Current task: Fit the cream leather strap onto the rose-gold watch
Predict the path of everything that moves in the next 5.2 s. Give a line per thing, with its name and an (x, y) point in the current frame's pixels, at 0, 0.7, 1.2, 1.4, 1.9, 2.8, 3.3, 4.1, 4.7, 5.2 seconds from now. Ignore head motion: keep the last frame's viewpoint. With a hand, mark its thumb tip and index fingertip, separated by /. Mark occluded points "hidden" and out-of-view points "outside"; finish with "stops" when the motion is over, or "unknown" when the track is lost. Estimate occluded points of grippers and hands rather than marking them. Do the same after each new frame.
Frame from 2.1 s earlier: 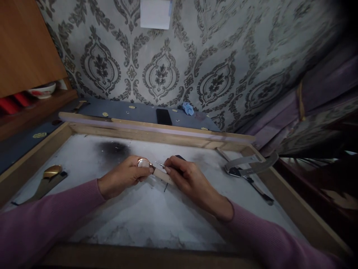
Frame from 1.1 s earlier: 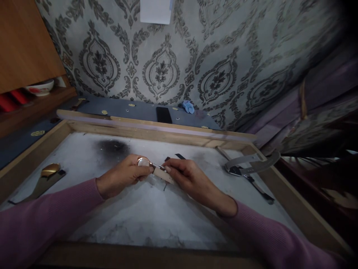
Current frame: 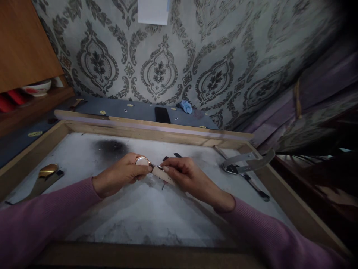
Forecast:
right hand: (163, 168)/(160, 176) (163, 167)/(160, 175) (163, 167)/(160, 176) (163, 168)/(161, 176) (163, 168)/(161, 177) (162, 168)/(163, 175) (161, 169)/(161, 176) (162, 171)/(166, 185) stops

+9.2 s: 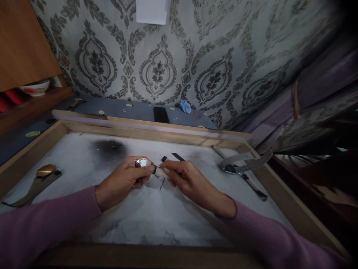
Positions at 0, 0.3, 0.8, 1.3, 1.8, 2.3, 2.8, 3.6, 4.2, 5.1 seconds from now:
rose-gold watch: (143, 163) (142, 162) (143, 164) (143, 163) (144, 162) (144, 161) (144, 166) (131, 143) (160, 171) (220, 174)
long cream leather strap: (160, 172) (160, 171) (160, 173) (161, 173) (161, 173) (161, 171) (164, 172) (150, 167) (176, 204) (218, 203)
left hand: (160, 168)/(149, 174) (159, 167)/(150, 173) (160, 169)/(149, 174) (160, 167)/(149, 174) (157, 168)/(146, 173) (154, 169)/(145, 172) (153, 174)/(148, 174) (147, 151)/(138, 154) (175, 165)/(161, 176) (162, 157)/(158, 156)
right hand: (164, 170)/(165, 183) (164, 169)/(163, 180) (164, 171)/(161, 181) (164, 170)/(164, 182) (163, 169)/(165, 182) (164, 165)/(167, 179) (169, 161)/(166, 168) (169, 177)/(171, 188) (158, 183)/(164, 185) (232, 178)/(229, 178)

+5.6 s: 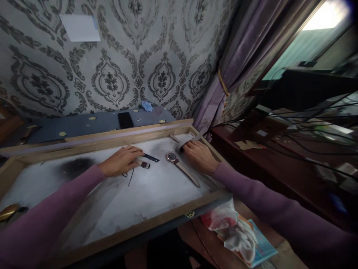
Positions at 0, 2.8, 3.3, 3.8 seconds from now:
short cream strap with buckle: (142, 164) (142, 164) (115, 162) (79, 161)
small dark metal ruler: (150, 158) (149, 159) (144, 159) (142, 160)
smartwatch with grey strap: (183, 148) (188, 157) (188, 157) hidden
right hand: (185, 150)/(183, 150) (145, 160)/(144, 159) (144, 160)/(145, 160) (141, 160)/(144, 162)

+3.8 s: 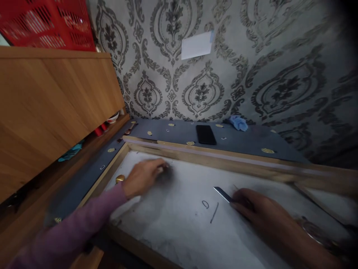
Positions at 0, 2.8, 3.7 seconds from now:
short cream strap with buckle: (165, 166) (124, 165) (124, 167)
olive strap piece: hidden (129, 186) (125, 198)
left hand: (158, 170)/(165, 169) (125, 194)/(123, 191) (124, 165)/(121, 167)

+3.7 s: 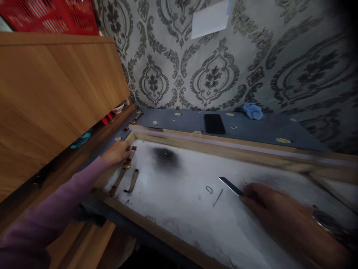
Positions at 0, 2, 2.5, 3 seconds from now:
short cream strap with buckle: (131, 153) hidden hidden (204, 177)
small dark metal ruler: (232, 188) (238, 188) (243, 188) (253, 198)
right hand: (245, 195)/(247, 202) (250, 204)/(249, 200) (268, 217)/(252, 204) (309, 213)/(294, 206)

